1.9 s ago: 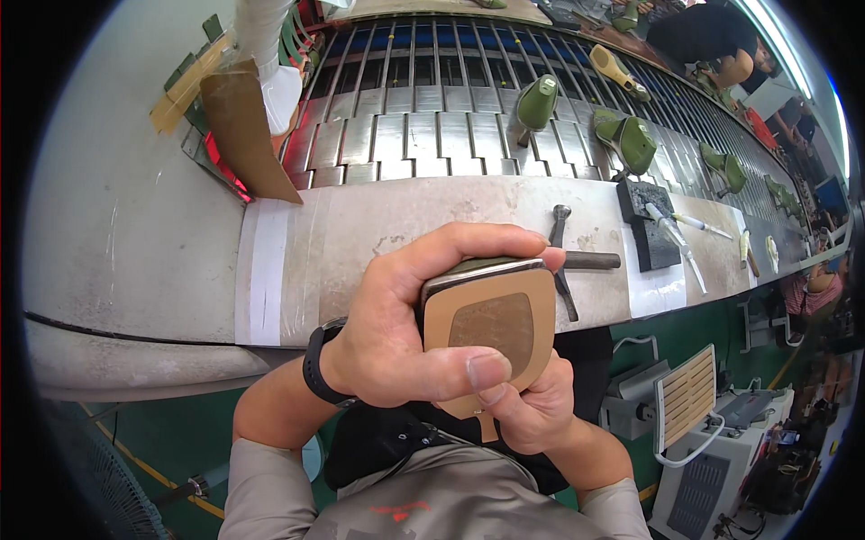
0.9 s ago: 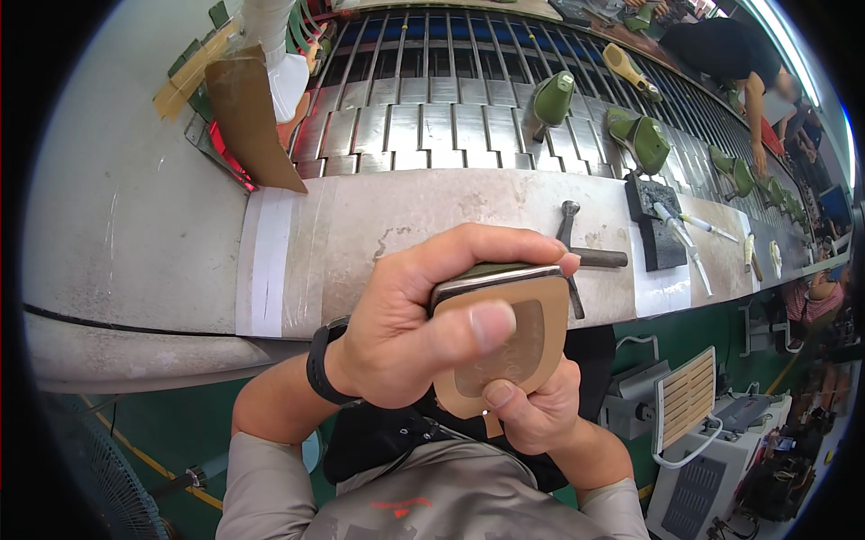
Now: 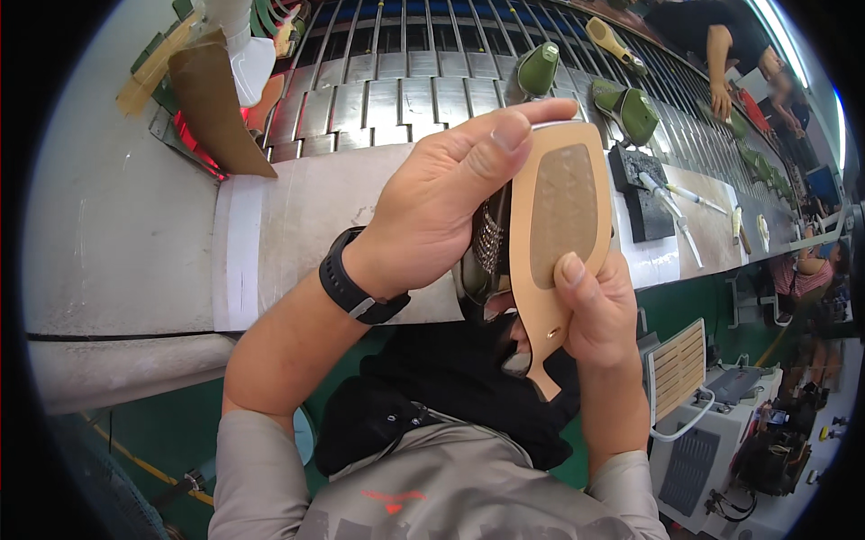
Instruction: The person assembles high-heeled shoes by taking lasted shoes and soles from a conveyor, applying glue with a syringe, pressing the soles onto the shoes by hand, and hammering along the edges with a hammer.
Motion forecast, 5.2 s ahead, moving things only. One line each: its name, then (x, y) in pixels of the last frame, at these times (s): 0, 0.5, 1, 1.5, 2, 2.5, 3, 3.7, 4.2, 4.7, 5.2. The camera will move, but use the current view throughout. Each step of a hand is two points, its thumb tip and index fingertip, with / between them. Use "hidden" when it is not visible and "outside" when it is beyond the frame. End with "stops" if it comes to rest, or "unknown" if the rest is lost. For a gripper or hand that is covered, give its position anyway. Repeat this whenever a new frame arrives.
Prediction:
green lasted high-heeled shoe with tan sole: (538, 250) (542, 242) (449, 334) (409, 320) (394, 273) (503, 233) (502, 225) (545, 231) (474, 259) (474, 246) (472, 244)
left hand: (501, 97)/(564, 110) (533, 194)/(545, 112) (405, 311)/(416, 270) (394, 279)/(367, 242) (345, 166)/(352, 161) (514, 74)/(533, 85) (535, 74)/(549, 89) (449, 110)/(502, 144) (468, 123)/(498, 170) (458, 135)/(500, 189) (458, 139)/(501, 194)
right hand: (562, 249)/(517, 259) (564, 244)/(522, 257) (437, 384)/(441, 374) (386, 384)/(415, 375) (411, 334)/(445, 338) (538, 239)/(516, 264) (529, 221)/(501, 232) (649, 209)/(628, 183) (512, 306)/(528, 269) (515, 263)/(510, 219) (503, 256)/(498, 212)

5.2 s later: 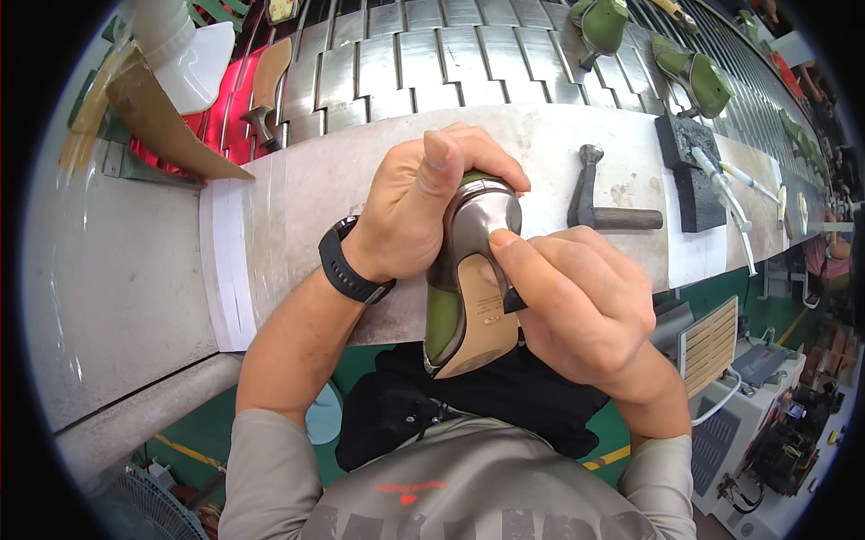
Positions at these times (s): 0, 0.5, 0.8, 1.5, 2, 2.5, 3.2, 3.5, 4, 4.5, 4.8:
green lasted high-heeled shoe with tan sole: (473, 277) (452, 275) (507, 276) (508, 267) (506, 266) (511, 271) (510, 267) (514, 271) (516, 268) (430, 283) (435, 299)
left hand: (434, 132)/(516, 188) (433, 129)/(471, 146) (502, 119)/(515, 141) (527, 127)/(548, 143) (550, 244)/(553, 157) (542, 235)/(547, 151) (552, 197)/(550, 148) (558, 193)/(557, 146) (559, 192)/(554, 145) (419, 316)/(353, 239) (446, 361)/(410, 263)
right hand: (518, 279)/(510, 231) (500, 195)/(507, 177) (519, 178)/(553, 185) (530, 229)/(540, 235) (552, 212)/(525, 222) (546, 220)/(526, 223) (529, 243)/(551, 249) (525, 246)/(558, 251) (524, 271)/(532, 209) (466, 282)/(482, 211) (463, 313)/(468, 235)

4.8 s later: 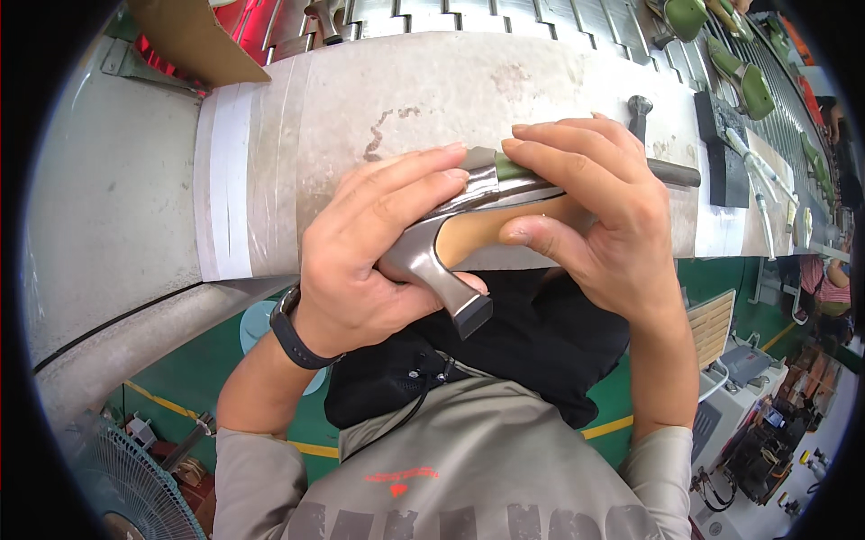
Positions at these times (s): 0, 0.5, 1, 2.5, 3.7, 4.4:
green lasted high-heeled shoe with tan sole: (480, 213) (495, 192) (495, 197) (553, 331) (546, 336) (547, 336)
left hand: (482, 291)/(458, 165) (484, 267)/(484, 153) (504, 258)/(497, 145) (535, 302)/(547, 273) (522, 302)/(546, 281) (516, 296)/(548, 283)
right hand: (508, 234)/(525, 146) (523, 225)/(547, 205) (519, 227)/(544, 214) (543, 369)/(538, 338) (551, 380)/(549, 359) (550, 380)/(557, 366)

